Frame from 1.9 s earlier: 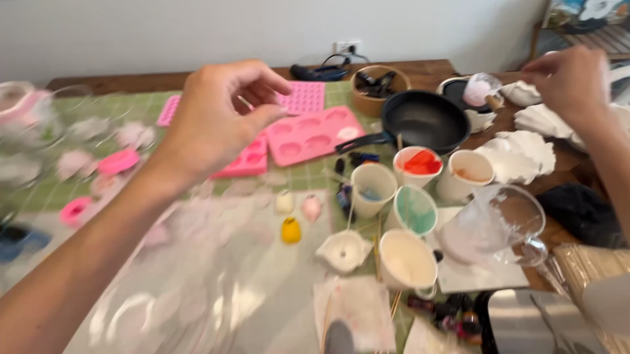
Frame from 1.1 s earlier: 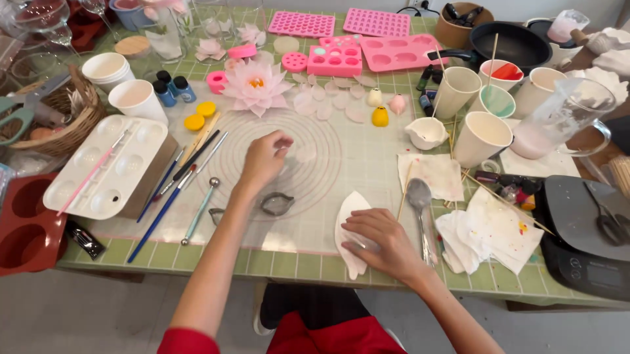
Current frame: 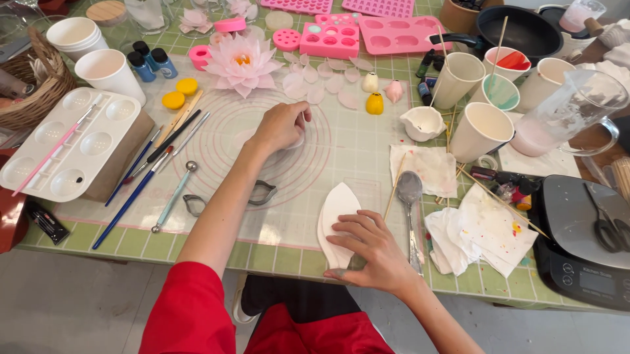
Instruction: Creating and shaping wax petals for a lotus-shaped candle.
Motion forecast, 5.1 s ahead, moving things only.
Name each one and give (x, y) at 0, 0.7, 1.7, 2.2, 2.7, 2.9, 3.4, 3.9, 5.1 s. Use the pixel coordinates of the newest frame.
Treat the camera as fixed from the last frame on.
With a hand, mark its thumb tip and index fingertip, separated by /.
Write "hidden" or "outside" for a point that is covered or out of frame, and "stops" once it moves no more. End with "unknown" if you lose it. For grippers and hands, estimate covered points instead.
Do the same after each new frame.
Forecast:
white silicone petal veiner, top half: (338, 219) (338, 219) (336, 181) (334, 182) (334, 185) (335, 186) (334, 186) (334, 188) (317, 204)
white silicone petal veiner, bottom half: hidden (316, 243) (316, 243) (316, 243) (316, 243) (316, 243) (314, 225) (312, 224) (317, 247)
translucent pale pink wax petal: (295, 141) (277, 134) (307, 240) (311, 243) (311, 246) (307, 249) stops
left hand: (295, 129)/(304, 122) (274, 118)/(282, 111) (311, 234)/(323, 226) (312, 234)/(327, 221) (317, 231)/(325, 220) (307, 229)/(314, 218) (312, 258)/(311, 249) (309, 265)/(310, 249) (309, 271)/(310, 257)
right hand: (328, 276)/(331, 240) (342, 286)/(331, 243) (355, 161)/(340, 176) (351, 162)/(335, 177) (349, 165)/(333, 179) (350, 166)/(335, 180) (350, 168)/(337, 184) (350, 172)/(336, 186) (325, 225)/(318, 225)

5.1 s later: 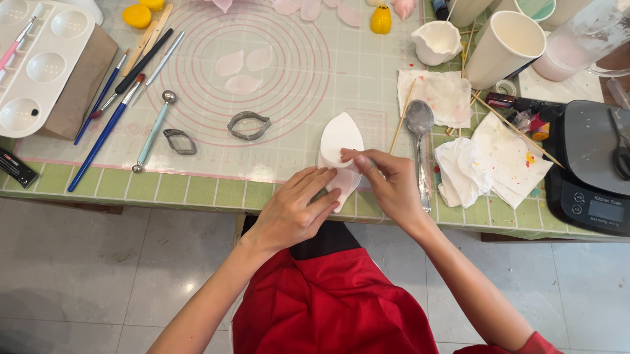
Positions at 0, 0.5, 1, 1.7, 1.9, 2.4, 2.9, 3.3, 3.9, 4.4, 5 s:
white silicone petal veiner, top half: (342, 142) (340, 141) (340, 147) (340, 147) (340, 148) (341, 153) (340, 158) (341, 158) (344, 162) (344, 161) (348, 158)
white silicone petal veiner, bottom half: (342, 184) (343, 182) (342, 188) (341, 190) (341, 189) (337, 197) (337, 205) (337, 207) (338, 207) (339, 208) hidden
left hand: (332, 206)/(336, 191) (332, 206)/(336, 193) (331, 207)/(337, 193) (330, 208)/(333, 191) (328, 208)/(331, 193) (320, 190)/(325, 170) (313, 196)/(332, 183) (319, 188)/(330, 182) (329, 187)/(332, 182) (321, 195)/(332, 189) (342, 220)/(346, 208)
right hand: (356, 158)/(347, 159) (362, 154)/(349, 159) (349, 168)/(342, 163) (352, 166)/(343, 160) (351, 168)/(342, 165) (345, 185)/(340, 178) (359, 191)/(345, 173) (363, 191)/(350, 177) (370, 189)/(354, 177) (369, 193)/(353, 183) (374, 204)/(354, 184)

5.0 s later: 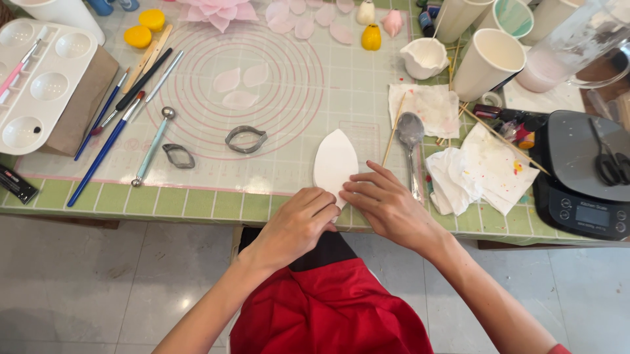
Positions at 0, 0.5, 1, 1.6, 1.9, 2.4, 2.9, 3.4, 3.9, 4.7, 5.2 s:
white silicone petal veiner, bottom half: hidden hidden (334, 204) (334, 198) (334, 195) (337, 194) (336, 194) (335, 192) (334, 189) (334, 187) (336, 181)
left hand: (331, 227)/(334, 215) (332, 217)/(332, 209) (330, 214)/(331, 195) (321, 192)/(323, 190) (329, 196)/(329, 188) (330, 194)/(332, 187) (322, 190)/(325, 184) (320, 188)/(320, 182) (320, 186)/(319, 178) (324, 184)/(327, 165) (322, 177)/(325, 168)
right hand: (361, 211)/(342, 192) (347, 227)/(339, 198) (351, 206)/(345, 196) (349, 199)/(341, 182) (348, 198)/(343, 184) (344, 195)/(344, 183) (352, 196)/(344, 183) (352, 196)/(344, 178) (355, 191)/(343, 176) (355, 184)/(342, 167) (352, 182)/(340, 164)

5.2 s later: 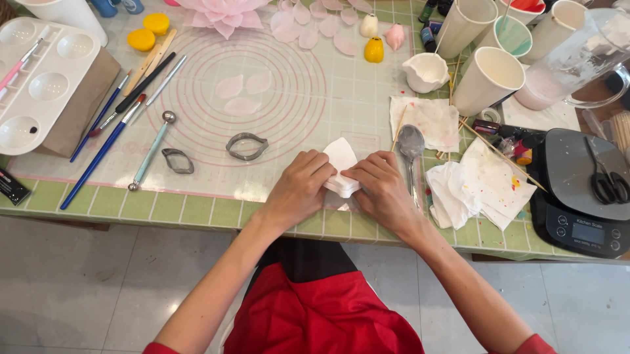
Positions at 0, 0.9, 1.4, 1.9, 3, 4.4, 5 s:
white silicone petal veiner, bottom half: (341, 190) (348, 197) (351, 206) (354, 210) (352, 208) (339, 182) (339, 182)
left hand: (327, 185)/(330, 177) (327, 188)/(334, 175) (332, 190)/(336, 184) (347, 208)/(341, 190) (340, 214)/(343, 181) (327, 174)/(328, 169) (321, 172)/(335, 162)
right hand: (357, 190)/(346, 173) (360, 190)/(348, 172) (356, 191)/(348, 173) (355, 200)/(347, 181) (357, 196)/(349, 177) (348, 182)/(344, 164) (345, 183)/(343, 161)

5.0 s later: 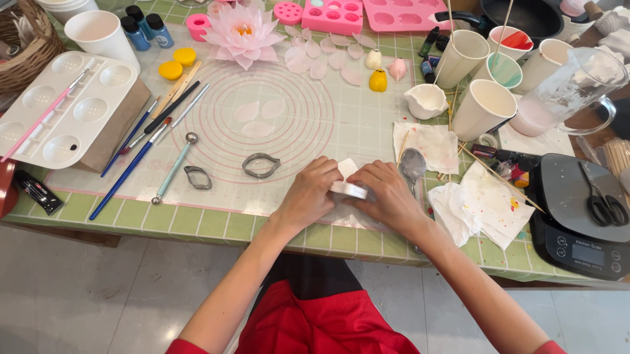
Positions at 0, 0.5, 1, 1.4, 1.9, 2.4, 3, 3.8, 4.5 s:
white silicone petal veiner, top half: (348, 177) (350, 180) (351, 180) (350, 181) (351, 185) (348, 199) (351, 187) (331, 150) (368, 184)
white silicone petal veiner, bottom half: (348, 192) (358, 200) (365, 207) (370, 211) (372, 223) (366, 241) stops
translucent pale pink wax petal: hidden hidden hidden hidden hidden hidden hidden (325, 146) (367, 204)
left hand: (330, 190)/(343, 181) (351, 203)/(351, 183) (345, 203)/(348, 193) (347, 201)/(349, 200) (362, 226)/(349, 213) (347, 268)/(343, 221) (340, 186)/(340, 190) (305, 123)/(311, 134) (371, 196)/(375, 193)
right hand: (352, 200)/(350, 180) (362, 195)/(355, 183) (364, 204)/(357, 188) (362, 210)/(358, 192) (366, 219)/(360, 207) (366, 244)/(356, 213) (392, 205)/(385, 192) (378, 208)/(360, 205) (381, 206)/(363, 211)

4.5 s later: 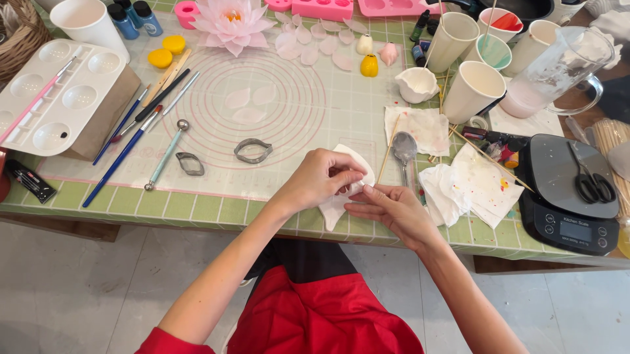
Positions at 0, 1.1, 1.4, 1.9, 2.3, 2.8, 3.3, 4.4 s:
white silicone petal veiner, top half: (355, 165) (363, 167) (364, 170) (367, 172) (368, 172) (368, 173) (368, 172) (351, 149)
left hand: (358, 177)/(362, 174) (364, 177)/(368, 169) (359, 177)/(366, 170) (366, 174)/(368, 166) (367, 175)/(368, 167) (367, 172)/(367, 164) (367, 174)/(369, 167) (350, 134)/(349, 124)

